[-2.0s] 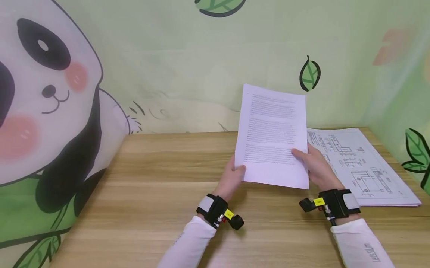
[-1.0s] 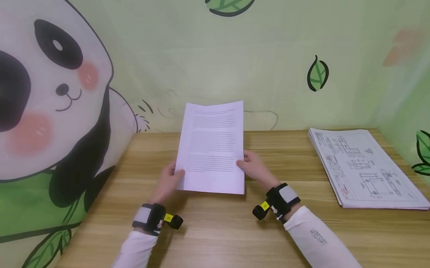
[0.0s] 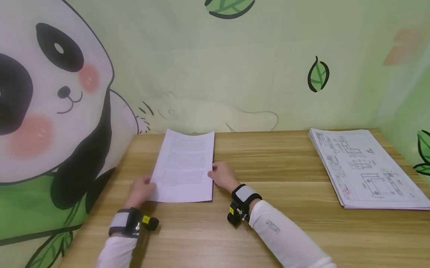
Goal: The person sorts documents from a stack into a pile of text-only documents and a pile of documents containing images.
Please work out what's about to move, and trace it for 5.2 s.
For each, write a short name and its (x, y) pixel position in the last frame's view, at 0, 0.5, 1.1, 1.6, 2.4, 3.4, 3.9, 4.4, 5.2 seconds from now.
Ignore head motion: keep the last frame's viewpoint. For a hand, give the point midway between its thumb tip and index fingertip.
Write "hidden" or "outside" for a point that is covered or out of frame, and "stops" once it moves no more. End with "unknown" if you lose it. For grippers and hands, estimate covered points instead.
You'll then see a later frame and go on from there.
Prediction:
technical drawing sheet with red stamp: (361, 164) (361, 164) (361, 164) (361, 164) (361, 164) (361, 164) (362, 162) (354, 162) (334, 160)
left hand: (156, 178) (155, 178) (155, 175) (177, 160) (224, 149) (277, 164) (300, 177) (313, 180) (304, 176)
right hand: (207, 167) (207, 166) (210, 169) (236, 158) (311, 141) (358, 153) (369, 162) (366, 163) (347, 159)

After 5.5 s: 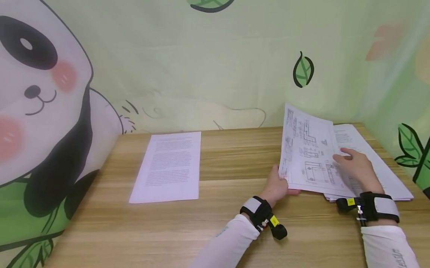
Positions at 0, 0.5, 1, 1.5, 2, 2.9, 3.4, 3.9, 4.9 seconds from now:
technical drawing sheet with red stamp: (314, 151) (294, 137) (270, 134) (256, 147) (252, 157) stops
printed text sheet: (351, 144) (351, 144) (351, 144) (351, 144) (351, 144) (351, 144) (351, 144) (351, 144) (336, 159)
left hand: (280, 170) (261, 162) (240, 161) (229, 170) (227, 178) (221, 168) (236, 158) (264, 162) (302, 177)
right hand: (326, 149) (313, 137) (288, 140) (274, 152) (272, 158) (278, 152) (298, 140) (332, 142) (349, 157)

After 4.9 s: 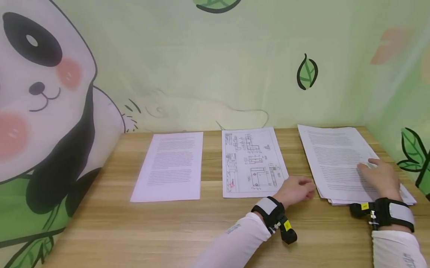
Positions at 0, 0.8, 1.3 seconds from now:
printed text sheet: (343, 162) (326, 159) (318, 155)
left hand: (304, 179) (295, 172) (284, 169)
right hand: (352, 159) (342, 160) (334, 155)

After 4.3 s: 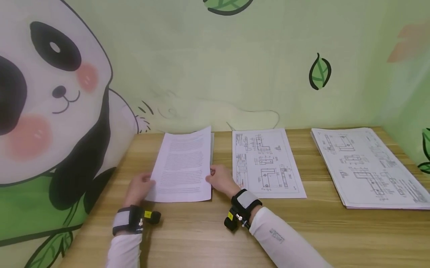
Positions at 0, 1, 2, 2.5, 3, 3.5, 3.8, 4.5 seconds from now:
technical drawing sheet: (364, 163) (364, 163) (364, 163) (364, 163) (364, 163) (364, 163) (364, 163) (356, 162)
left hand: (156, 174) (156, 170) (186, 157) (215, 156) (250, 161) (280, 169) (305, 179) (317, 179)
right hand: (205, 170) (203, 169) (240, 160) (292, 148) (337, 143) (366, 153) (374, 162) (374, 161)

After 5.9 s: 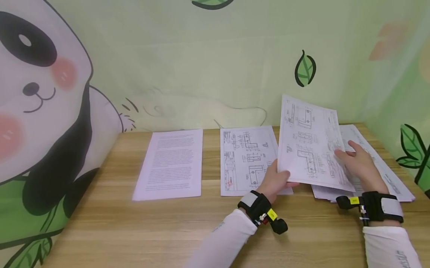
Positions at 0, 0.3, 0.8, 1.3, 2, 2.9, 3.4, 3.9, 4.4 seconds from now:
technical drawing sheet: (312, 143) (294, 130) (265, 132) (251, 152) (251, 158) stops
printed text sheet: (334, 191) (334, 191) (334, 191) (334, 191) (334, 191) (334, 191) (334, 191) (335, 159) (325, 157)
left hand: (282, 163) (264, 156) (236, 154) (222, 166) (221, 169) (228, 157) (263, 157) (288, 170) (301, 174)
right hand: (331, 143) (311, 136) (287, 140) (273, 154) (271, 156) (278, 149) (324, 141) (345, 153) (340, 153)

